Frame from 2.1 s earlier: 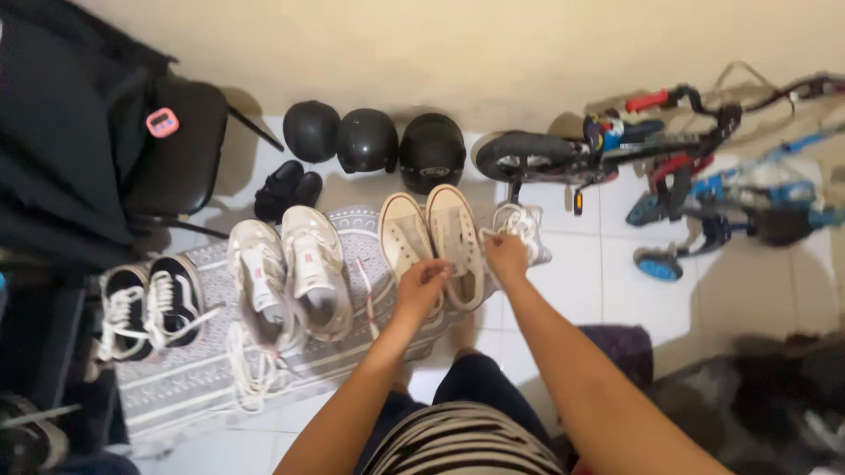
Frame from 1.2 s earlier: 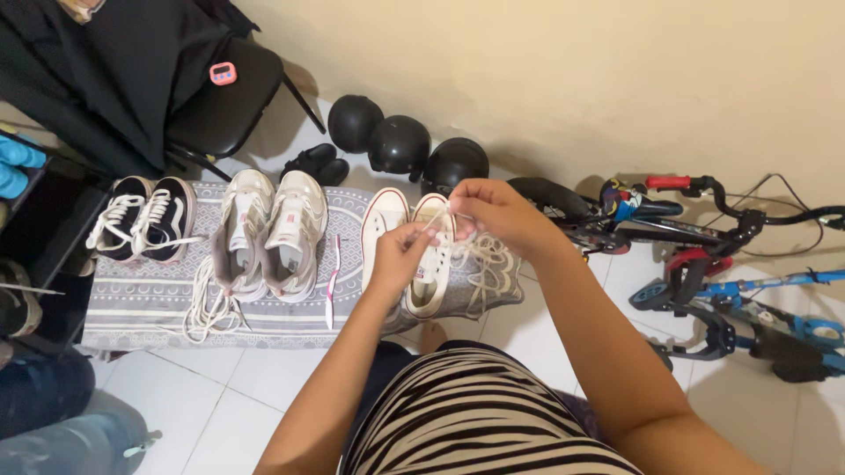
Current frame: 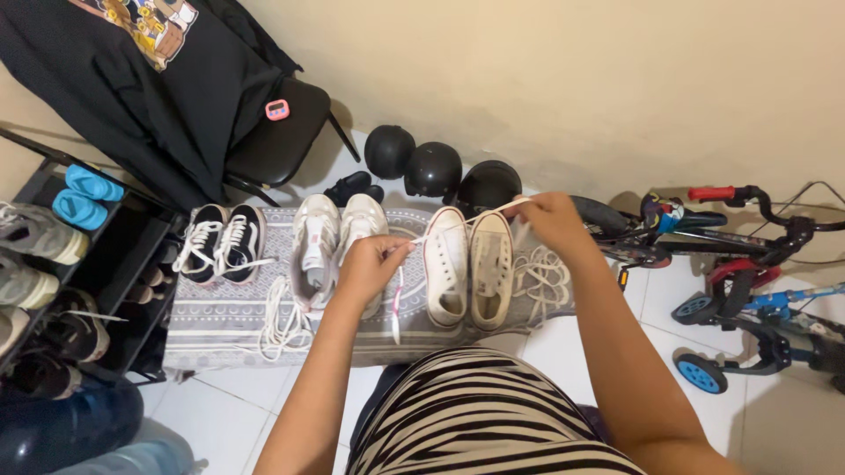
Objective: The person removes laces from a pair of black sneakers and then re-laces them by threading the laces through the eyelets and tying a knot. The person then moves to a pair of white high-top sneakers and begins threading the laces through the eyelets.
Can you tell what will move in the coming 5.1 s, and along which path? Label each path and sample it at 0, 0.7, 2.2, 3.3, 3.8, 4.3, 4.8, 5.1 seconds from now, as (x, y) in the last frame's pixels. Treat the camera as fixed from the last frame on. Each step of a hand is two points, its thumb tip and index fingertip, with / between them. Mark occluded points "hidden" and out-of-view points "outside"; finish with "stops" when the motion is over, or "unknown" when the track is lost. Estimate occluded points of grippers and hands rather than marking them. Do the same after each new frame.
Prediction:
white shoelace: (465, 222) (424, 246) (432, 241) (447, 230) (443, 229) (448, 231) stops
left hand: (410, 250)/(408, 245) (412, 252)/(412, 249) (432, 254)/(429, 256) (440, 235)/(443, 231) (443, 222)/(441, 220) (436, 228)/(436, 220) (437, 225)/(433, 220) (452, 226)/(445, 219)
right hand: (520, 207)/(509, 211) (444, 243)/(444, 240) (451, 253)/(446, 250) (446, 248)/(446, 245) (457, 241)/(453, 241) (471, 224)/(464, 227) (468, 243)/(463, 250) (453, 280)/(450, 286)

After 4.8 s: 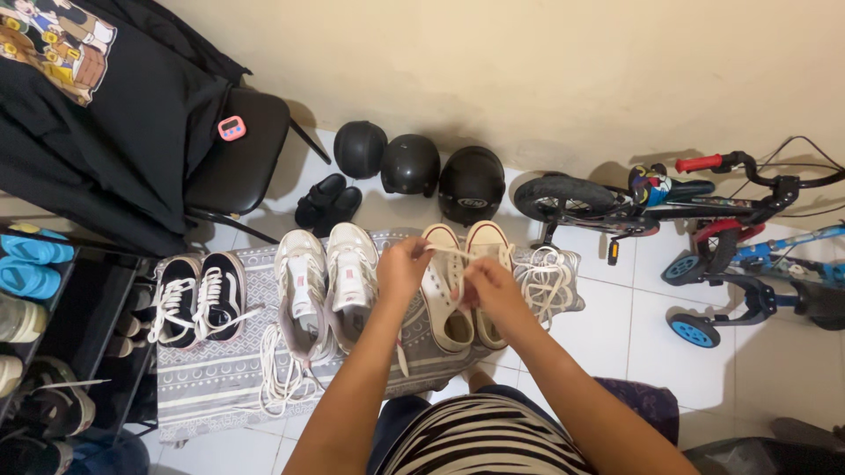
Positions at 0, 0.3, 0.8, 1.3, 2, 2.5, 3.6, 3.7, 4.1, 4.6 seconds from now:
white shoelace: (450, 252) (450, 254) (459, 267) (455, 273) (440, 282) (467, 245) (466, 235) (460, 235) (476, 248) (478, 252)
left hand: (432, 250)/(426, 244) (448, 251)/(439, 242) (433, 260)/(434, 245) (434, 235)/(439, 222) (430, 279)/(432, 274) (464, 236)/(468, 245) (445, 231)/(450, 234) (421, 242)/(413, 248) (468, 249)/(474, 245) (483, 247)/(484, 262)
right hand: (469, 268)/(464, 275) (456, 304)/(454, 310) (503, 240)/(492, 249) (469, 315)/(466, 322) (451, 288)/(458, 291) (476, 228)/(482, 250) (501, 229)/(505, 253) (516, 227)/(517, 248) (486, 245)/(494, 267) (490, 246)/(499, 269)

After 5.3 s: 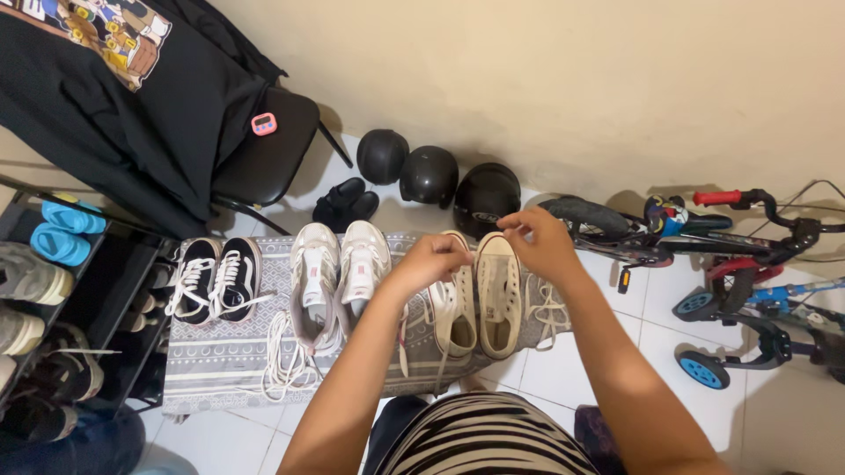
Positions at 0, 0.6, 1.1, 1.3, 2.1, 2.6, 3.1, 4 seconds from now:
white shoelace: (481, 244) (461, 248) (455, 260) (457, 264) (455, 258) (448, 256) (474, 251) (471, 248)
left hand: (471, 257)/(465, 264) (453, 260)/(455, 258) (445, 272)/(444, 271) (454, 272)/(452, 266) (433, 285)/(429, 289) (394, 386)/(389, 383) (442, 298)/(425, 287) (439, 303)/(435, 303)
right hand: (500, 233)/(499, 232) (472, 256)/(473, 250) (466, 267)/(466, 259) (462, 266)/(464, 260) (488, 235)/(484, 237) (510, 210)/(508, 212) (525, 200)/(524, 199) (528, 195)/(526, 195)

